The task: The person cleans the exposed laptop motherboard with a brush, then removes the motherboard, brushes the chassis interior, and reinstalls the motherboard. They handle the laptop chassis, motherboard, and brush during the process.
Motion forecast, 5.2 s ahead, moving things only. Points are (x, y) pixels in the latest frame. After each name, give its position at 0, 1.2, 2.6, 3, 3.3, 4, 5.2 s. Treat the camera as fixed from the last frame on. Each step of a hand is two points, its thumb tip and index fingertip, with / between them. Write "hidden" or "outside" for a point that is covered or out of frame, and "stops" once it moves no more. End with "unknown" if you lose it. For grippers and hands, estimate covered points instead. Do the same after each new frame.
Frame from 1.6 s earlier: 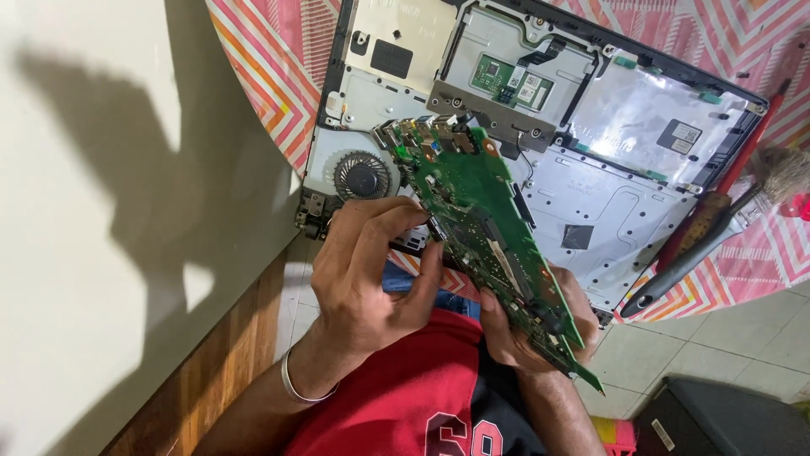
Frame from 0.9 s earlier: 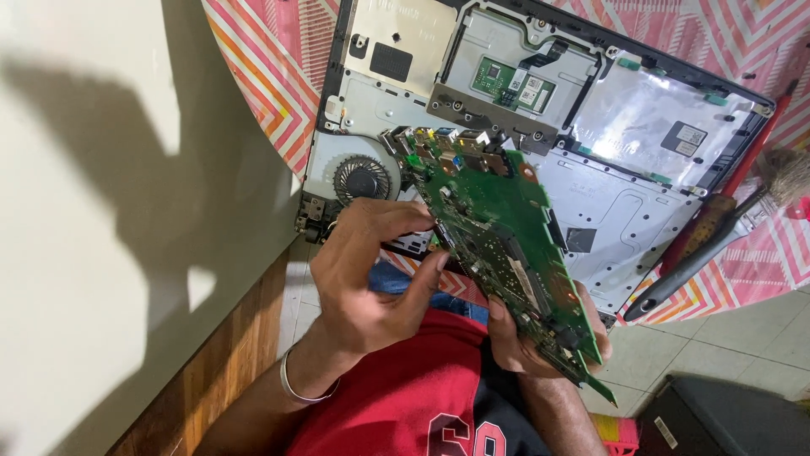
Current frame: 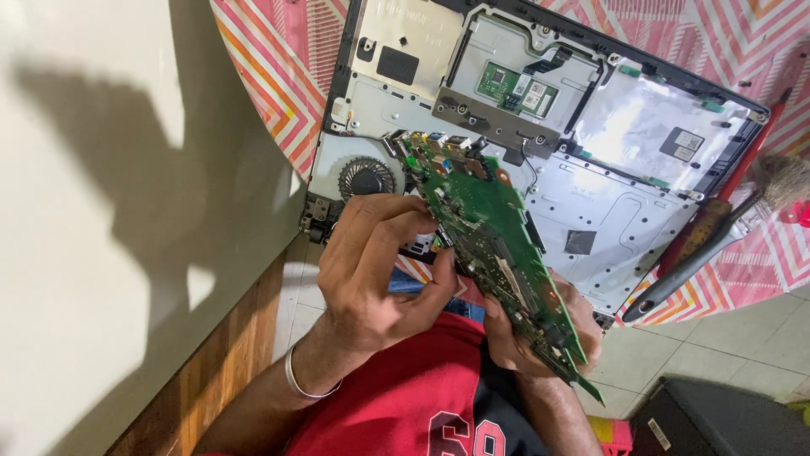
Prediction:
green laptop motherboard: (497, 247) (418, 287) (413, 291) (418, 271) (416, 278) (411, 289) (389, 286)
black-handled paintbrush: (716, 238) (716, 238) (716, 238) (716, 238) (716, 238) (794, 224) (584, 90)
left hand: (447, 245)/(430, 230) (323, 229)/(314, 177) (313, 247)/(307, 204) (319, 233)/(314, 194) (317, 239)/(313, 201) (296, 233)/(287, 197) (294, 227)/(286, 189)
right hand: (489, 293)/(512, 278) (509, 320)/(510, 349) (534, 307)/(502, 281) (780, 346)/(739, 326) (785, 306)/(749, 278) (707, 278)/(748, 263) (485, 113)/(494, 104)

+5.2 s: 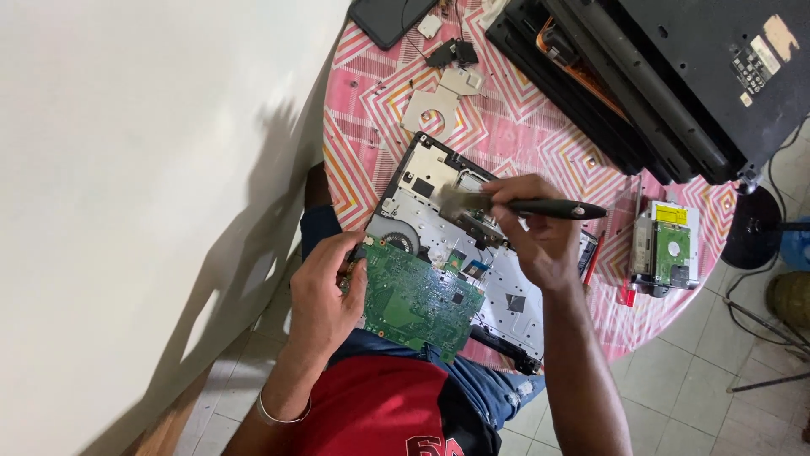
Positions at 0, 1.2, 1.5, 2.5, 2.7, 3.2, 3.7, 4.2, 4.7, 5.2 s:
black-handled paintbrush: (521, 205) (505, 126) (500, 147) (551, 158) (540, 166) (498, 212) (504, 242) (575, 228) (609, 228) (594, 231)
right hand: (489, 204)/(493, 201) (499, 119)/(489, 122) (496, 142)/(494, 136) (539, 156)/(539, 139) (533, 169)/(522, 163) (490, 211)/(480, 210) (495, 251)/(478, 241) (565, 224)/(555, 215) (610, 222)/(599, 212) (594, 225)/(585, 215)

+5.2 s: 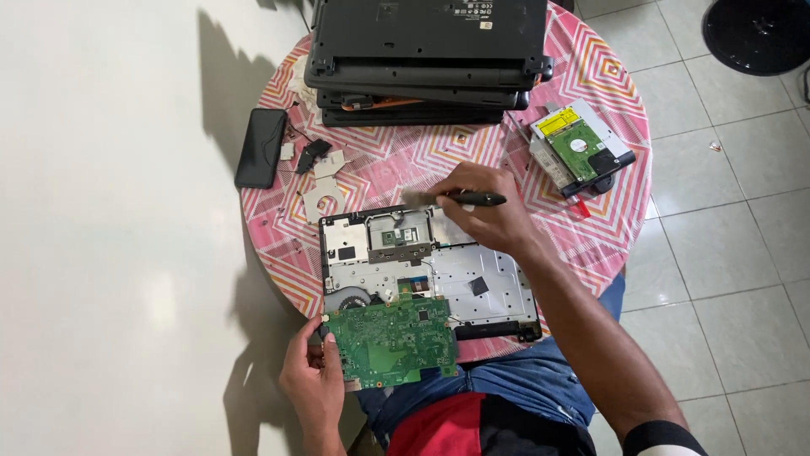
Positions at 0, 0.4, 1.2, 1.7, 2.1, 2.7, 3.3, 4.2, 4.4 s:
green laptop motherboard: (390, 342) (390, 339) (390, 341) (388, 341) (389, 340) (390, 340) (390, 340) (375, 353) (372, 370)
black-handled paintbrush: (453, 198) (444, 210) (491, 199) (578, 252) (571, 257) (561, 246) stops
left hand: (327, 338)/(318, 321) (327, 336)/(318, 320) (327, 339)/(318, 321) (325, 336)/(314, 315) (329, 324)/(322, 308) (330, 320)/(327, 304) (331, 322)/(326, 308) (314, 343)/(309, 332) (307, 346)/(304, 335)
right hand: (441, 195)/(433, 194) (441, 209)/(433, 209) (473, 195)/(467, 188) (571, 265)/(559, 245) (555, 281)/(556, 241) (566, 259)/(550, 242) (578, 255)/(553, 243) (484, 293)/(475, 284) (490, 288)/(481, 279)

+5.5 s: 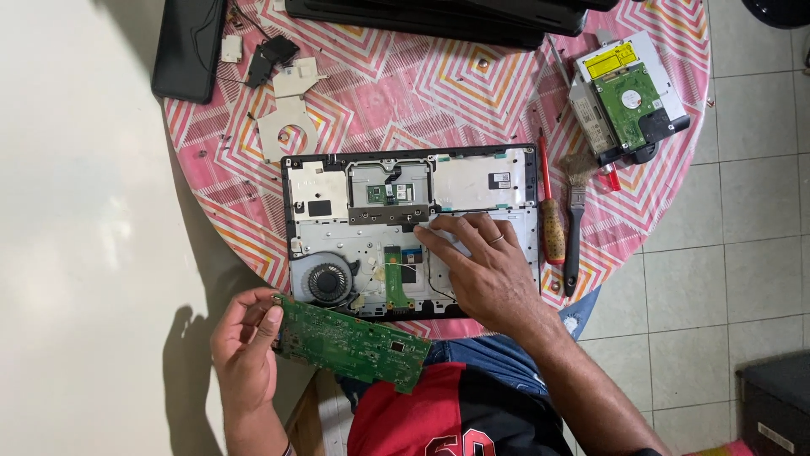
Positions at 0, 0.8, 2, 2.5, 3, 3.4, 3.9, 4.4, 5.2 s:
left hand: (276, 312)/(271, 293) (279, 312)/(276, 296) (277, 304)/(279, 297) (278, 307)/(280, 297) (279, 310)/(281, 296) (278, 309)/(279, 296) (278, 310)/(279, 297) (276, 311)/(277, 295) (259, 323)/(261, 307)
right hand: (463, 261)/(419, 230) (441, 239)/(408, 218) (442, 228)/(402, 211) (438, 228)/(404, 212) (439, 231)/(407, 211) (425, 234)/(406, 214) (418, 230)/(409, 213) (418, 231)/(422, 224) (455, 258)/(454, 252)

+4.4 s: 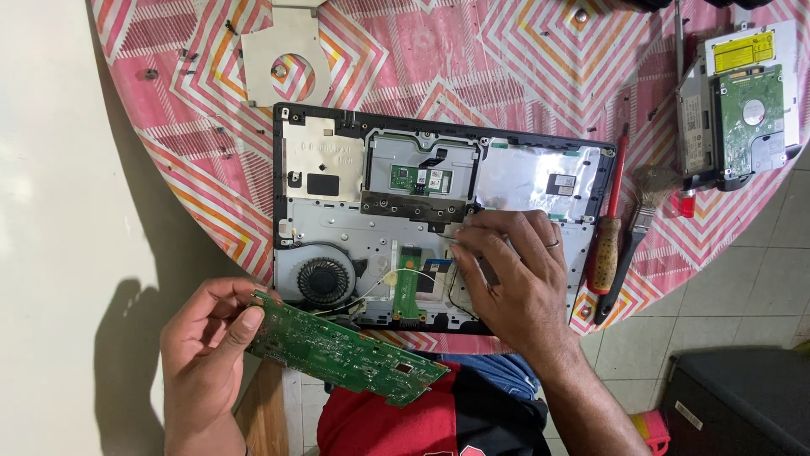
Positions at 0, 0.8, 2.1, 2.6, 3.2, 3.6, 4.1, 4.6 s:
green laptop motherboard: (342, 351) (329, 368) (305, 400) (311, 390) (336, 352) (359, 338) (352, 320) (353, 307)
thin black and white antenna wires: (447, 281) (447, 292) (400, 317) (390, 318) hidden hidden hidden (435, 305)
left hand: (255, 315)/(256, 290) (232, 331)/(235, 305) (187, 350)/(188, 323) (188, 348)/(188, 324) (200, 338)/(204, 309) (223, 321)/(216, 288) (223, 299)/(218, 279) (241, 265)/(243, 246)
right hand: (455, 244)/(462, 236) (500, 289)/(496, 278) (426, 347)/(425, 343) (414, 356)/(408, 347) (439, 356)/(430, 323) (482, 326)/(467, 310) (459, 318)/(467, 239) (486, 309)/(452, 270)

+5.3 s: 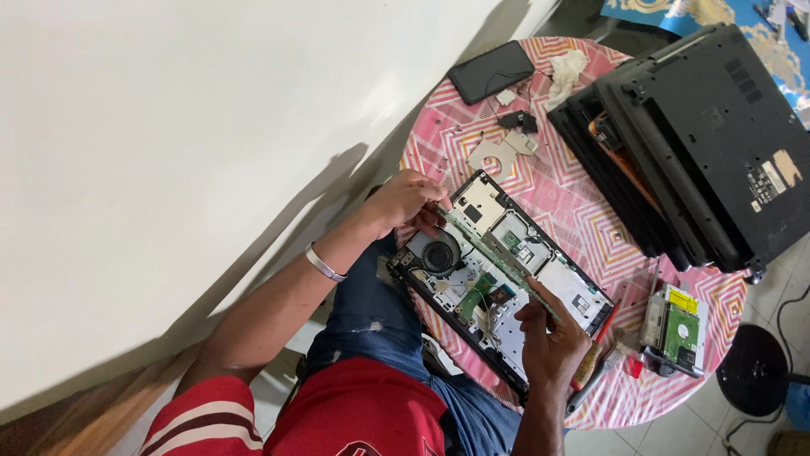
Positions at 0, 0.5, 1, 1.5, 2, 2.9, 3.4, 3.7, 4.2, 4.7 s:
green laptop motherboard: (487, 247) (511, 235) (510, 233) stops
right hand: (543, 303)/(534, 280) (540, 290)/(525, 317) (542, 284)/(525, 309) (542, 283)/(526, 297) (539, 278)/(525, 290) (542, 274)/(531, 286) (540, 276)/(537, 288) (531, 285)/(538, 289) (534, 290)/(543, 286) (535, 287)/(546, 282)

